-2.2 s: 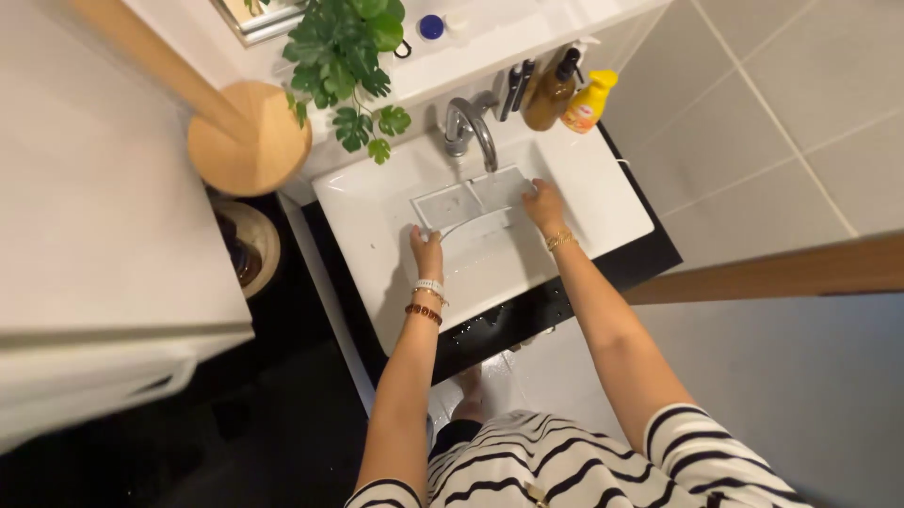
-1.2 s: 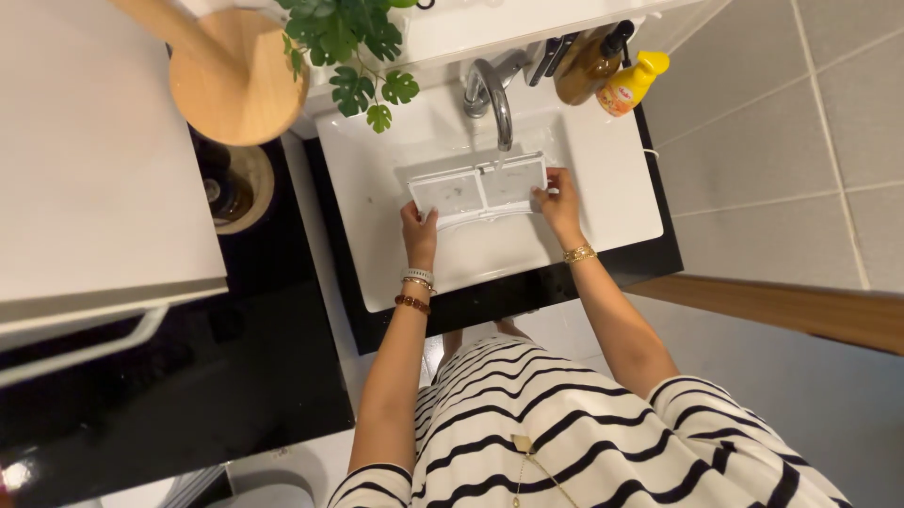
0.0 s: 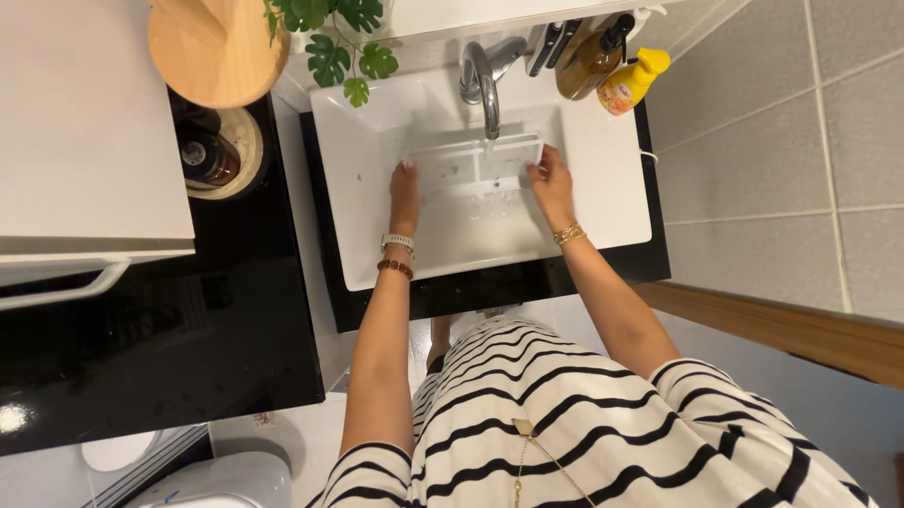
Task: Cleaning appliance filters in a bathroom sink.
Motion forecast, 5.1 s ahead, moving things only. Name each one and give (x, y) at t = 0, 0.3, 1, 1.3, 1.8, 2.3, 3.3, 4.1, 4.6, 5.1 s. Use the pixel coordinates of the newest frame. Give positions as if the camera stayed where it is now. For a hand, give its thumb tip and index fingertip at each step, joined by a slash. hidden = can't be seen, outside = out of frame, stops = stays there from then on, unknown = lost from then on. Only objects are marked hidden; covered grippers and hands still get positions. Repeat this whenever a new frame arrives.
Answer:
white mesh lint filter: (475, 167) (459, 175) (445, 192) (450, 194) (461, 183) (446, 169) (424, 178) (458, 187) (441, 182) (444, 177)
left hand: (413, 168)/(414, 163) (400, 174)/(404, 190) (401, 186)/(401, 204) (401, 189)/(400, 206) (389, 185)/(400, 199) (372, 170)/(382, 178) (365, 201)/(369, 204) (388, 192)/(390, 186) (372, 197)/(366, 192) (369, 208)/(378, 193)
right hand: (531, 163)/(541, 143) (513, 164)/(520, 137) (476, 184)/(488, 151) (483, 183)/(501, 152) (530, 149)/(525, 158) (521, 138)/(511, 154) (486, 152)/(484, 146) (521, 166)/(515, 151) (502, 162)/(502, 139) (516, 140)/(502, 125)

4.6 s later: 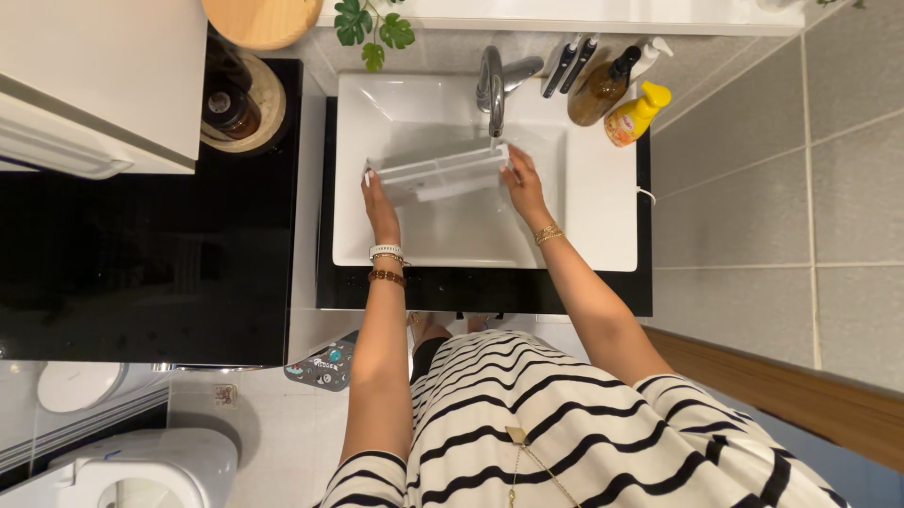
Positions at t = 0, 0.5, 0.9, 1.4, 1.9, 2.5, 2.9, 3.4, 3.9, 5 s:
white mesh lint filter: (439, 174) (443, 169) (440, 173) (425, 168) (444, 172) (507, 167) (514, 164) (523, 173) (517, 175) (544, 184)
left hand: (371, 172)/(368, 171) (367, 184)/(379, 173) (385, 193)/(367, 174) (374, 186)/(358, 168) (384, 182)/(376, 167) (465, 166)/(447, 148) (524, 151)/(502, 125) (524, 156)/(495, 141) (520, 153)/(489, 143) (473, 139)/(479, 167)
right hand: (500, 167)/(504, 146) (515, 146)/(506, 132) (514, 175)/(506, 155) (494, 164)/(494, 155) (504, 164)/(506, 168) (556, 172)/(554, 179) (546, 180)/(551, 178) (554, 192)/(562, 187) (548, 197)/(557, 191) (584, 206)/(592, 198)

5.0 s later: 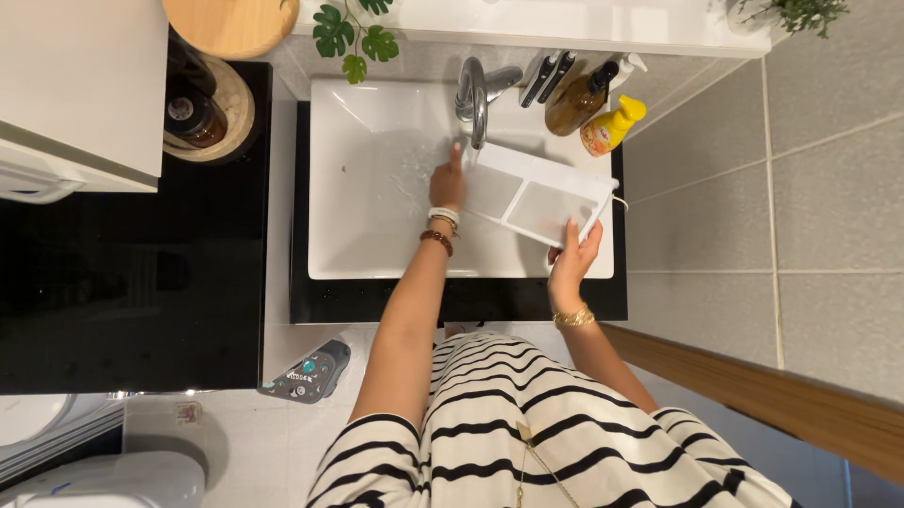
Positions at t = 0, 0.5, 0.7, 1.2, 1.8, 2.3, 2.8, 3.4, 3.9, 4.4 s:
white mesh lint filter: (531, 193) (526, 182) (529, 185) (499, 178) (516, 179) (515, 188) (529, 195) (485, 179) (515, 184) (514, 181)
left hand: (457, 148)/(462, 174) (460, 161)/(456, 179) (459, 163)/(461, 183) (454, 176)/(440, 157) (451, 147)/(454, 162) (448, 154)/(454, 169) (459, 155)/(464, 184) (415, 146)/(422, 163) (440, 158)/(448, 163) (435, 152)/(449, 152)
right hand: (573, 218)/(581, 209) (575, 194)/(576, 194) (585, 188)/(603, 177) (578, 166)/(550, 180) (588, 163)/(585, 206) (584, 180)/(587, 213) (598, 192)/(600, 219) (554, 177)/(551, 208) (584, 201)/(591, 189) (586, 205)/(591, 185)

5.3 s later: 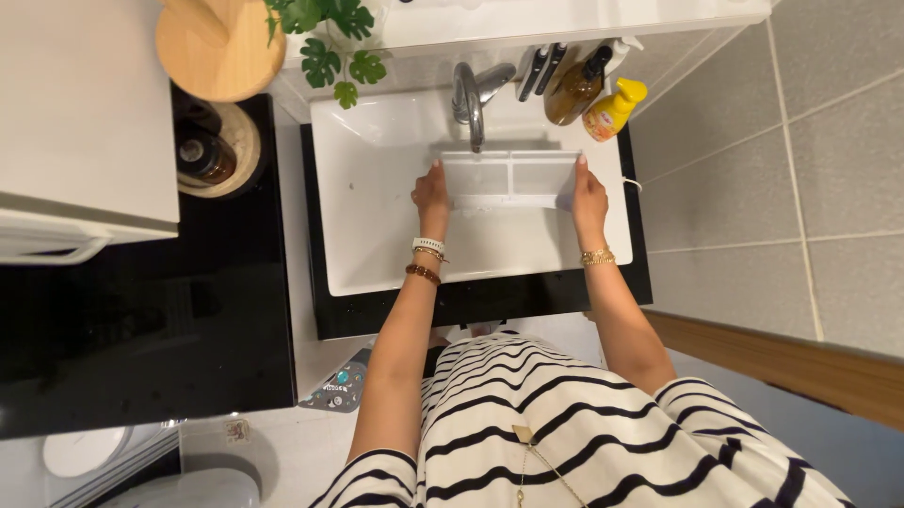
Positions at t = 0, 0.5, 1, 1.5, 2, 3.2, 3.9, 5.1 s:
white mesh lint filter: (510, 179) (485, 173) (489, 174) (536, 162) (461, 176) (441, 193) (526, 176) (501, 189)
left hand: (437, 163)/(439, 169) (418, 168)/(425, 166) (421, 178)/(423, 173) (466, 160)/(465, 162) (415, 182)/(398, 179) (390, 213)/(369, 200) (461, 169)/(457, 170) (426, 201)/(421, 176)
right hand: (583, 159)/(574, 171) (558, 157)/(550, 174) (560, 157)/(555, 162) (620, 153)/(617, 147) (527, 170)/(524, 154) (499, 161)/(500, 147) (604, 162)/(605, 143) (588, 152)/(558, 157)

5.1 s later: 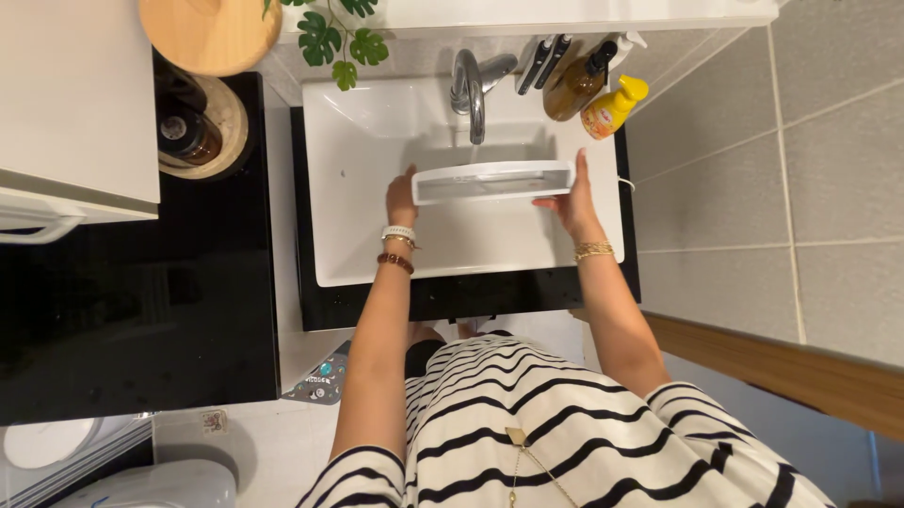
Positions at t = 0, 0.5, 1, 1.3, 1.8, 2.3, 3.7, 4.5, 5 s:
white mesh lint filter: (493, 182) (432, 192) (439, 190) (485, 181) (531, 183) (502, 166) (493, 164) (523, 176) (509, 175)
left hand: (416, 191)/(412, 165) (350, 191)/(358, 213) (364, 199)/(362, 186) (410, 165)/(420, 185) (474, 166)/(476, 160) (443, 148)/(444, 139) (424, 137)/(423, 140) (454, 150)/(459, 158) (425, 153)/(448, 152)
right hand: (583, 148)/(552, 152) (509, 145)/(481, 165) (522, 142)/(495, 169) (584, 147)/(550, 163) (604, 188)/(613, 161) (564, 190)/(579, 152) (557, 160)/(568, 144) (584, 174)/(600, 159) (581, 173)/(594, 159)

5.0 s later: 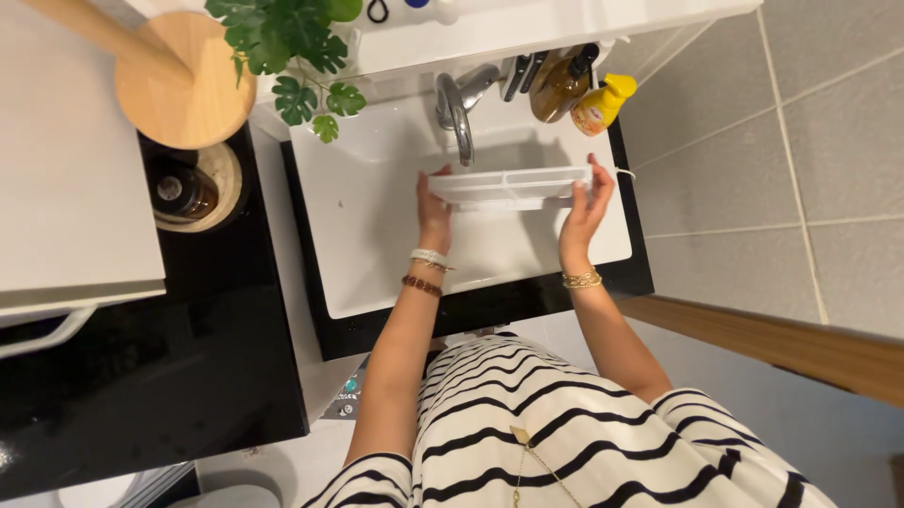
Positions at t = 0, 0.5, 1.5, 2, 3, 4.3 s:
white mesh lint filter: (508, 188) (442, 187) (441, 192) (509, 175) (491, 210) (384, 232)
left hand: (421, 174)/(444, 169) (377, 218)/(365, 195) (383, 219)/(370, 195) (465, 181)/(451, 169) (390, 205)/(423, 217) (337, 272)/(319, 254)
right hand: (581, 180)/(593, 164) (513, 181)/(512, 158) (511, 159)/(509, 164) (580, 174)/(571, 168) (550, 197)/(549, 177) (484, 107)/(475, 79)

